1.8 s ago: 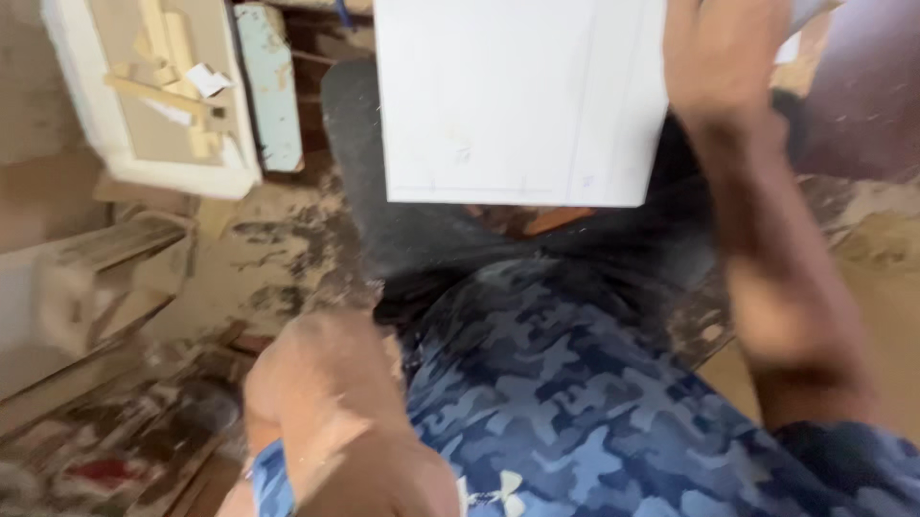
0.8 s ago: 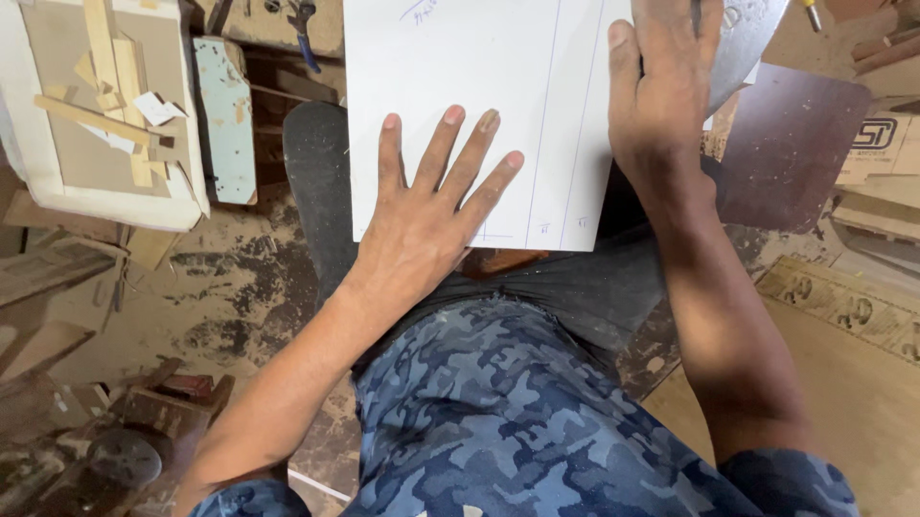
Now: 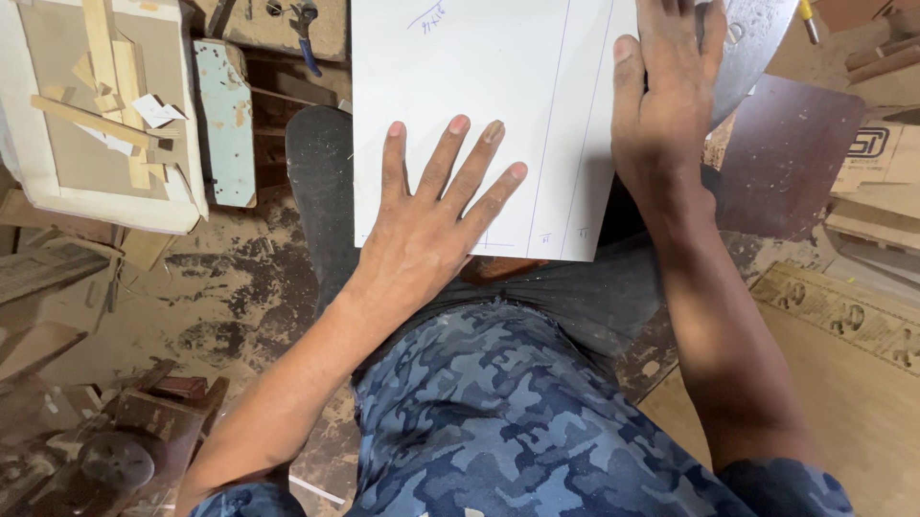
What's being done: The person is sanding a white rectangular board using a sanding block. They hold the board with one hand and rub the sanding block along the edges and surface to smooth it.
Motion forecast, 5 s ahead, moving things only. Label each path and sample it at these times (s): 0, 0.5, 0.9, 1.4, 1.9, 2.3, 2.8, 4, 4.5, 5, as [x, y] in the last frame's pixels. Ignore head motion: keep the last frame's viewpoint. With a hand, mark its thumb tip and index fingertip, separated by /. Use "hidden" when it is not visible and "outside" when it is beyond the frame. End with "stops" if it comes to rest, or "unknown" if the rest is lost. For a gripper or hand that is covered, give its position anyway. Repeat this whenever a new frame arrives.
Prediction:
white rectangular board: [484, 109] [485, 107] [484, 103] [484, 100] [483, 91] [483, 88] [482, 83] [483, 75] stops
left hand: [452, 207]/[522, 163] [447, 201]/[522, 157] [446, 201]/[520, 154] [452, 197]/[521, 149] [458, 198]/[521, 144] [457, 197]/[520, 142] [456, 187]/[525, 136] [452, 173]/[528, 123] [455, 167]/[530, 118] [509, 234]/[536, 111]
right hand: [626, 49]/outside [632, 43]/outside [632, 36]/outside [633, 33]/outside [626, 20]/outside [638, 25]/outside [639, 18]/outside [651, 1]/outside outside outside

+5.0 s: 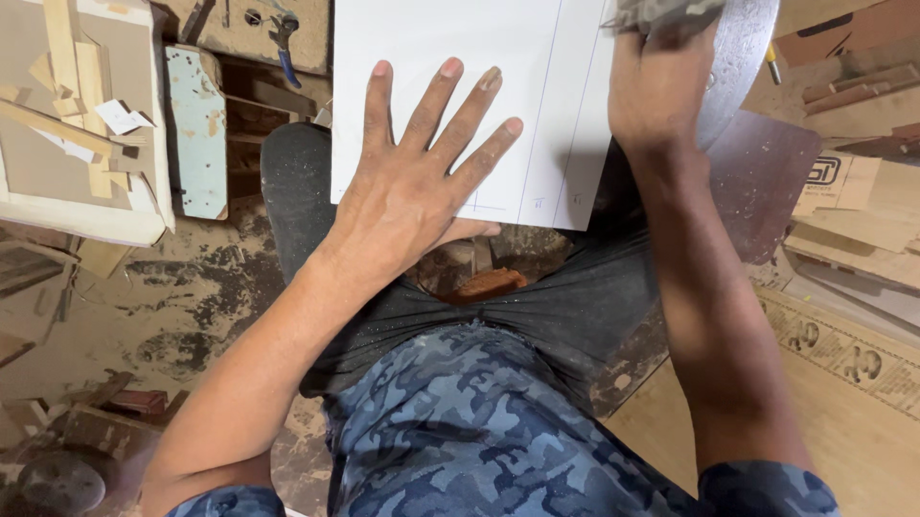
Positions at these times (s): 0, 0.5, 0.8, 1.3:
right hand: [632, 7]/outside outside/[651, 3] outside/[655, 3] outside

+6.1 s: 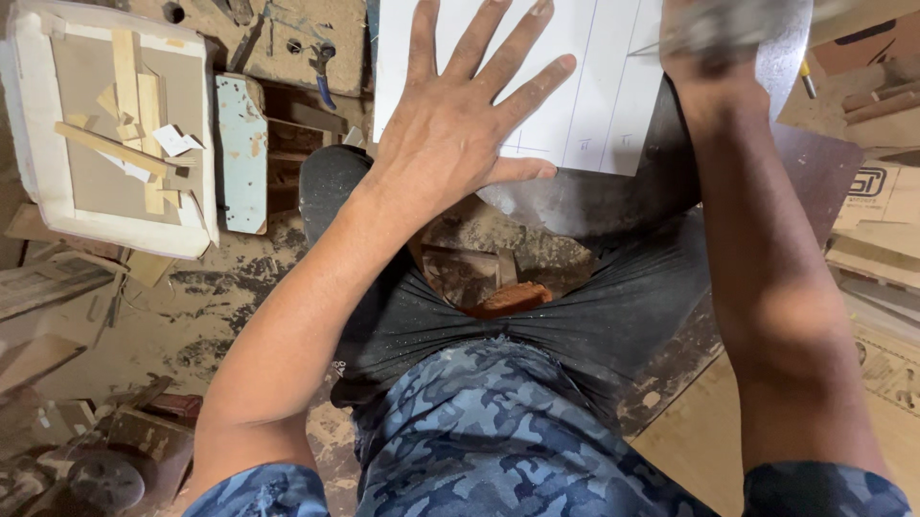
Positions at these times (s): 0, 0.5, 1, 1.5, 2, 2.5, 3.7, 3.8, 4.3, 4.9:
white rectangular board: [510, 50] [510, 42] [513, 25] [515, 46] [514, 53] [514, 29] [503, 15] stops
left hand: [542, 178]/[565, 65] [548, 172]/[568, 52] [545, 170]/[573, 43] [553, 151]/[573, 28] [553, 146]/[572, 23] [553, 141]/[574, 11] [553, 129]/outside [553, 127]/outside [551, 126]/outside [552, 116]/outside

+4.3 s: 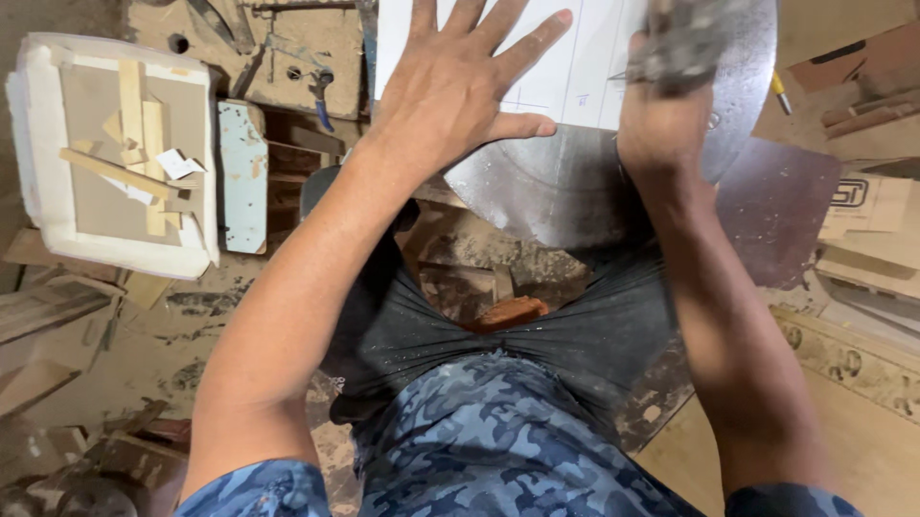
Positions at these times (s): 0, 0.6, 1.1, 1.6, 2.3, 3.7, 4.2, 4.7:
white rectangular board: [500, 34] [500, 31] [498, 30] [497, 26] [494, 22] [491, 26] [283, 192] [265, 350]
narrow white board strip: hidden hidden hidden hidden hidden [650, 35] [526, 190] [165, 193]
left hand: [548, 134]/[563, 8] [549, 125]/outside [550, 117]/outside [549, 109]/outside [552, 103]/outside [534, 141]/outside [309, 299]/[268, 261] [284, 388]/[266, 378]
right hand: [646, 46]/[654, 27] [641, 51]/[655, 11] [646, 42]/outside [641, 34]/outside [654, 48]/outside [685, 48]/outside [507, 280]/[507, 248] [182, 251]/[183, 239]

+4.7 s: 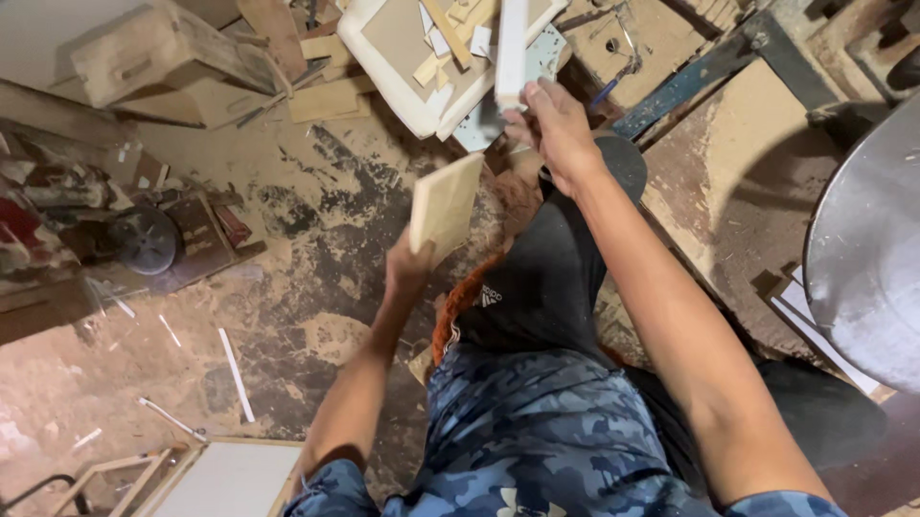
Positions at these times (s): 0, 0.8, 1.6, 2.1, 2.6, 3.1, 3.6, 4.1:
white rectangular board: [446, 205] [773, 323] [807, 293] [815, 295] [816, 294] stops
narrow white board strip: [512, 43] outside stops
left hand: [430, 242]/[423, 222] [676, 371]/[746, 384] [713, 334]/[785, 356] [708, 326]/[790, 353] [705, 319]/[792, 353] [704, 319]/[795, 352] [700, 312]/[793, 349] [703, 311]/[795, 350]
right hand: [534, 98]/[525, 89] [906, 403]/outside [905, 346]/outside [918, 343]/outside outside [918, 339]/outside [918, 337]/outside [919, 338]/outside

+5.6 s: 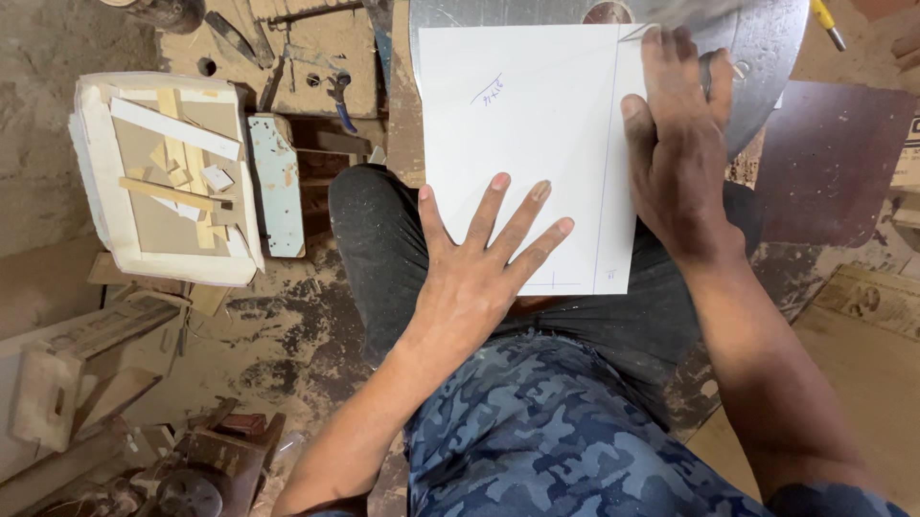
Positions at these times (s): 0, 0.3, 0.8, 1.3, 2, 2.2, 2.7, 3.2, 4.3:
white rectangular board: [532, 158] [531, 156] [531, 156] [529, 149] [531, 143] [529, 142] [527, 141] [528, 135] [530, 122]
left hand: [497, 258]/[568, 221] [498, 257]/[566, 220] [499, 254]/[567, 218] [495, 248]/[569, 212] [496, 242]/[569, 209] [493, 240]/[570, 206] [495, 242]/[569, 207] [492, 233]/[571, 199] [503, 239]/[571, 191]
right hand: [636, 101]/[652, 41] [637, 98]/[652, 40] [641, 98]/[655, 41] [649, 90]/[645, 44] [647, 85]/[650, 37] [647, 77]/[649, 36] [645, 83]/[658, 22] [644, 73]/[645, 47] [652, 65]/[650, 37]

